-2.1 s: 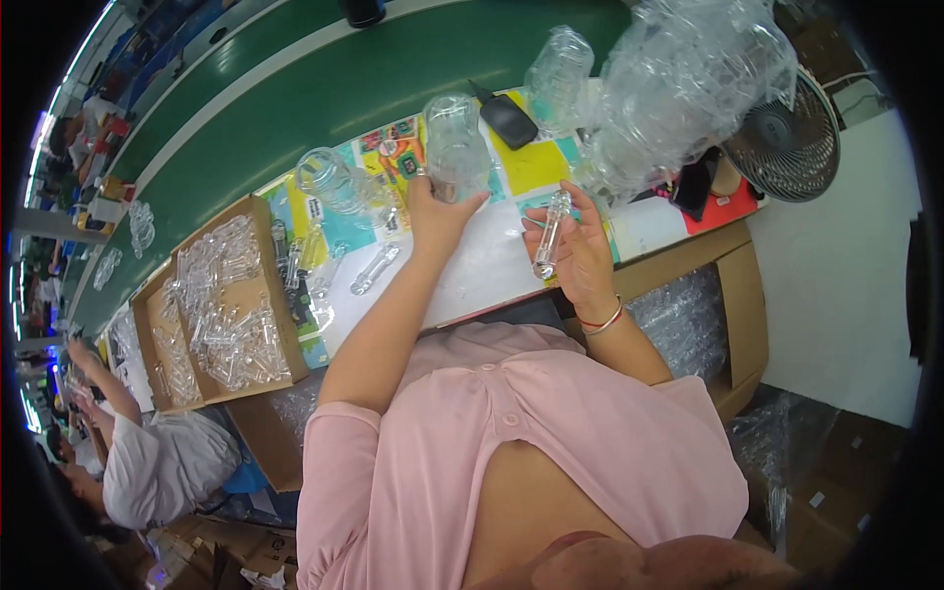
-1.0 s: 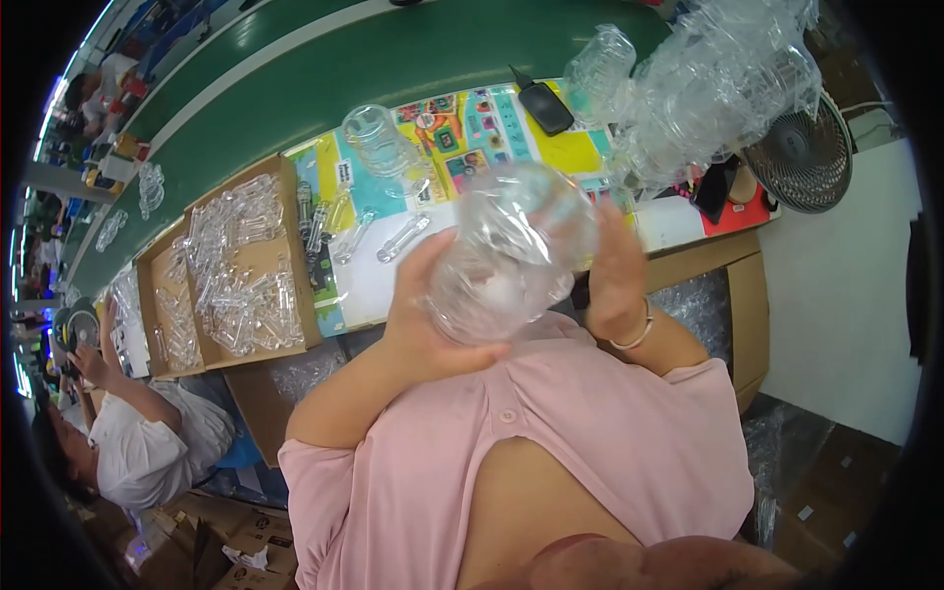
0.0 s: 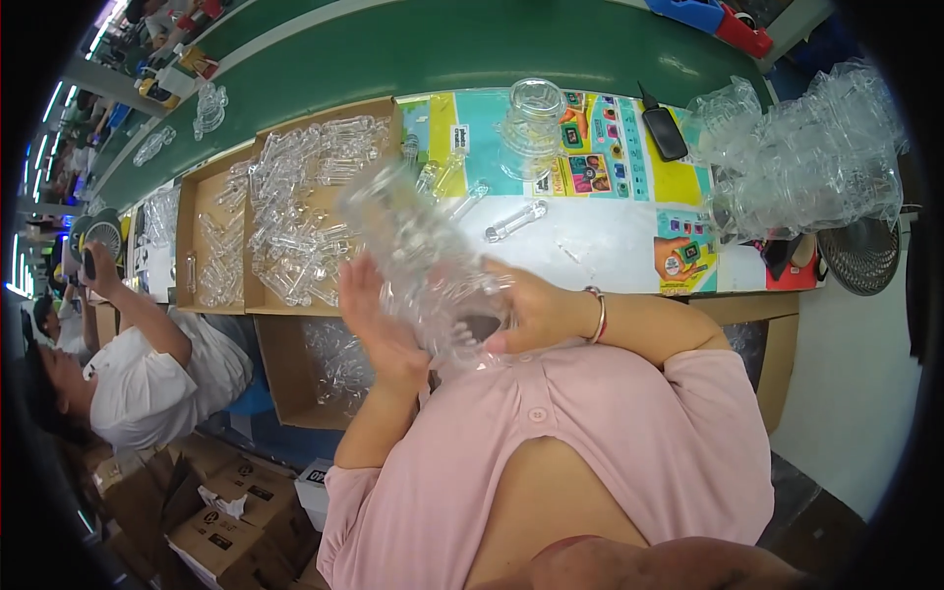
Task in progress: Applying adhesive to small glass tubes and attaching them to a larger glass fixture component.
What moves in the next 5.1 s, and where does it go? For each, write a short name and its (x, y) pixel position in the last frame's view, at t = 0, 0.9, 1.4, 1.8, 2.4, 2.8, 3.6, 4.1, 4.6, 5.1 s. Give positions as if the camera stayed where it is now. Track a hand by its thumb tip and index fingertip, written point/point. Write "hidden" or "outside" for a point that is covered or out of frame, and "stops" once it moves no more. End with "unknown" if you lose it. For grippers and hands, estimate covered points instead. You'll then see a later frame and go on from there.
large clear glass fixture: (425, 265) (402, 286) (458, 280) (608, 422) (451, 225) (508, 301) (398, 44) stops
small glass tube: hidden (501, 283) (539, 308) (545, 281) (554, 242) (532, 205) (432, 41) stops
large clear glass fixture: (533, 125) (533, 125) (533, 125) (533, 125) (533, 125) (533, 125) (533, 125) (531, 129) (570, 201) (584, 218)
small glass tube: (515, 221) (515, 221) (515, 221) (515, 221) (515, 221) (515, 221) (515, 221) (550, 228) (649, 257) (640, 262)
left hand: (409, 336)/(352, 265) (404, 349)/(365, 276) (476, 352)/(428, 264) (551, 425)/(584, 370) (474, 283)/(422, 200) (494, 326)/(511, 323) (405, 43)/(381, 34) (506, 170)/(513, 104) (564, 290)/(530, 182) (581, 318)/(547, 199)
right hand: (480, 345)/(459, 253) (502, 288)/(486, 257) (545, 332)/(523, 278) (666, 401)/(555, 357) (606, 188)/(537, 173) (581, 232)/(547, 188) (567, 231)/(564, 196) (562, 241)/(561, 222) (657, 254)/(639, 207) (636, 275)/(629, 225)

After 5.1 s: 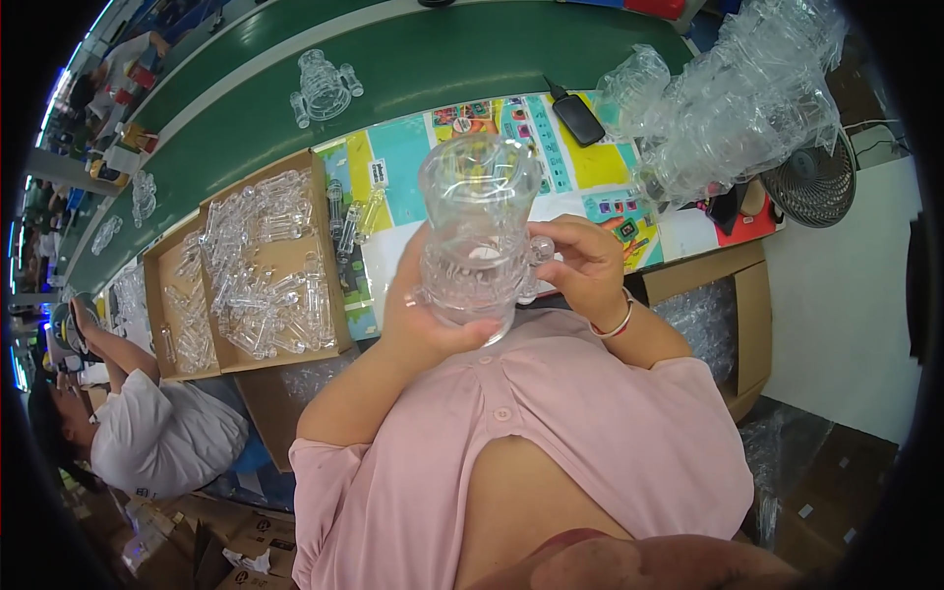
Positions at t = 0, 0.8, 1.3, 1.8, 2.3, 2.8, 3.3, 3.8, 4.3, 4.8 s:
large clear glass fixture: (476, 236) (416, 258) (339, 303) (338, 264) (518, 399) (487, 340) (343, 269) (392, 280) (406, 300) (391, 265)
small glass tube: (537, 265) (472, 305) (430, 274) (432, 257) (434, 266) (436, 275) (439, 286) (455, 287) (471, 288) (486, 289)
left hand: (493, 329)/(447, 223) (448, 343)/(419, 244) (424, 385)/(365, 267) (367, 342)/(355, 261) (480, 428)/(492, 339) (470, 404)/(467, 306) (356, 340)/(364, 251) (397, 320)/(372, 266) (413, 324)/(377, 289) (411, 365)/(386, 254)
right hand: (545, 275)/(533, 229) (453, 200)/(414, 208) (469, 276)/(443, 246) (453, 280)/(445, 224) (524, 344)/(441, 362) (474, 295)/(454, 290) (470, 265)/(447, 234) (498, 245)/(480, 217) (532, 239)/(520, 226) (512, 274)/(481, 248)

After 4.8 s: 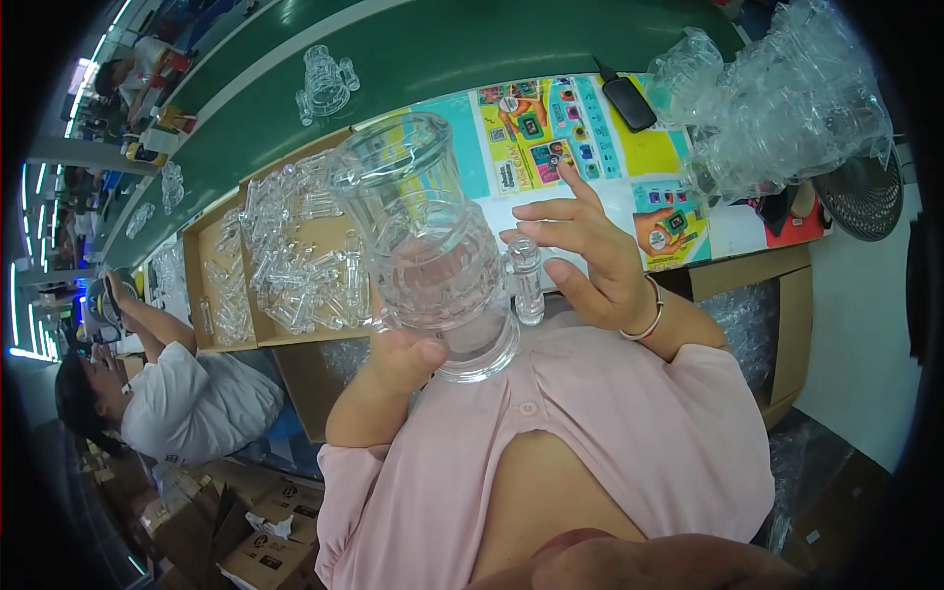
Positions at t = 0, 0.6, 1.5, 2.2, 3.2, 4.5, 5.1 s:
large clear glass fixture: (428, 248) (425, 248) (446, 278) (393, 254) (411, 211) (325, 264) (403, 262)
small glass tube: (527, 277) hidden hidden (482, 267) (398, 292) (325, 330) (371, 336)
small glass tube: (412, 192) (412, 192) (412, 192) hidden hidden (454, 191) (486, 272)
left hand: (442, 352)/(425, 233) (427, 314)/(401, 224) (456, 304)/(413, 266) (412, 330)/(391, 235) (318, 255)/(369, 209) (313, 310)/(315, 254) (420, 336)/(374, 248)
right hand: (555, 263)/(524, 233) (563, 233)/(544, 198) (582, 221)/(568, 203) (540, 265)/(524, 231) (489, 242)/(428, 225) (476, 205)/(456, 188) (503, 262)/(473, 230)

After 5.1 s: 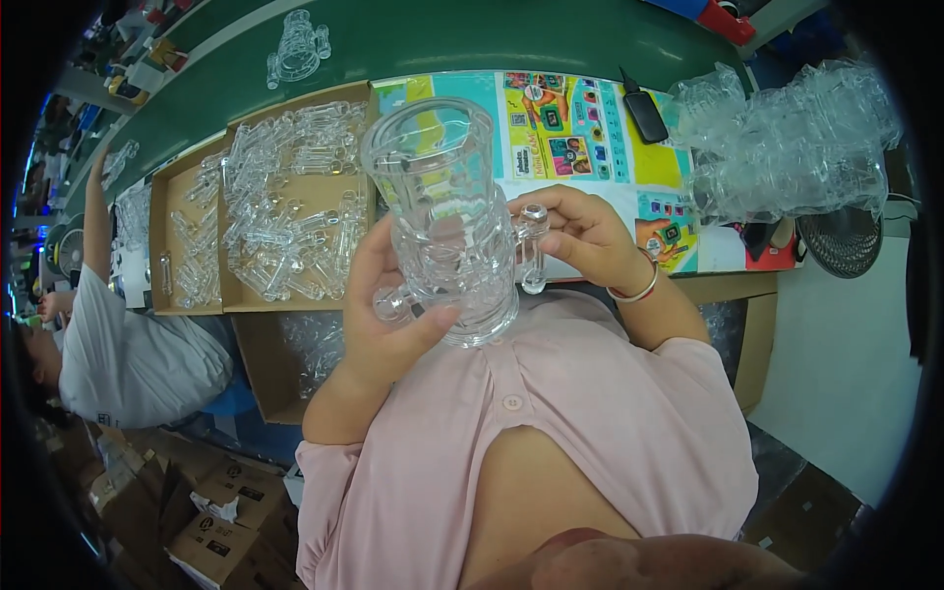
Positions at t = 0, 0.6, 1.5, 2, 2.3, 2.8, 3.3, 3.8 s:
large clear glass fixture: (445, 224) (551, 304) (576, 250) (589, 255) (644, 396) (499, 108) (466, 12) (466, 12)
small glass tube: (395, 305) (442, 313) (518, 324) (551, 334) (503, 241) (451, 151) hidden hidden
small glass tube: (533, 248) (580, 267) (648, 298) (659, 299) (616, 220) (558, 137) hidden hidden
left hand: (459, 308)/(407, 205) (506, 372)/(491, 250) (496, 241)/(552, 196) (567, 276)/(573, 204) (588, 411)/(629, 332) (459, 72)/(484, 82) (420, 14)/outside (585, 148)/(600, 121)
right hand: (545, 241)/(514, 204) (616, 221)/(535, 190) (631, 170)/(561, 184) (641, 180)/(570, 203) (696, 345)/(617, 317) (654, 163)/(617, 152) (658, 325)/(660, 315) (660, 365)/(669, 359)

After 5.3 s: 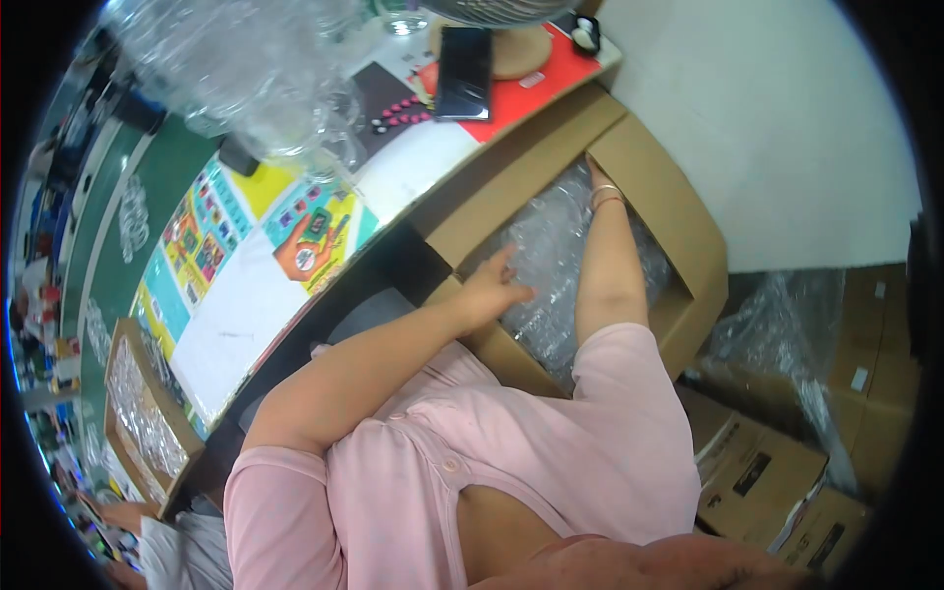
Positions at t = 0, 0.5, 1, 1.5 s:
plastic-wrapped pack of glass fixtures: (543, 243) (537, 233) (426, 137) (61, 250)
left hand: (535, 288)/(510, 245) (444, 310)/(421, 272) (334, 391)/(318, 358) (199, 312)/(167, 332)
right hand: (590, 139)/(617, 130) (618, 197)/(598, 181) (269, 228)/(195, 193) unknown

